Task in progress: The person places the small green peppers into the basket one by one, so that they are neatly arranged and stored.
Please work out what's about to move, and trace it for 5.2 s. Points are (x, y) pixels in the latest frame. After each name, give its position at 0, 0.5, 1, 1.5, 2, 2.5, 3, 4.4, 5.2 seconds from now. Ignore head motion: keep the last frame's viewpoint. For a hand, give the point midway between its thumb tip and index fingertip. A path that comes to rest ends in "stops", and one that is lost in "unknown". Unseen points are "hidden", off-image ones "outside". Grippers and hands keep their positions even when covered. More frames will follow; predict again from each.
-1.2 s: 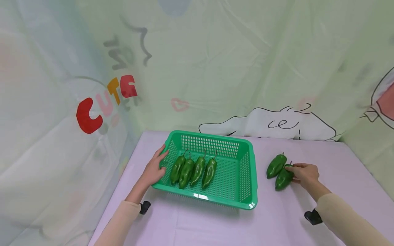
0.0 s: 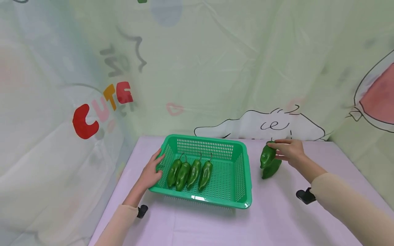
small green pepper: (267, 155) (243, 154) (221, 154) (216, 157) (216, 164) (218, 173) (210, 181) stops
right hand: (280, 143) (254, 140) (232, 140) (226, 144) (224, 151) (225, 162) (219, 168) (284, 140) (284, 155)

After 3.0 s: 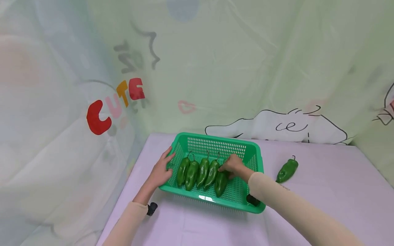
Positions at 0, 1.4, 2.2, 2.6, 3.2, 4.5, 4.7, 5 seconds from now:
small green pepper: (287, 170) (287, 170) (287, 170) (287, 172) (286, 170) (260, 153) (249, 152) (239, 158)
right hand: (231, 169) (302, 143) (301, 158) (299, 164) (294, 164) (264, 141) (255, 142) (248, 148)

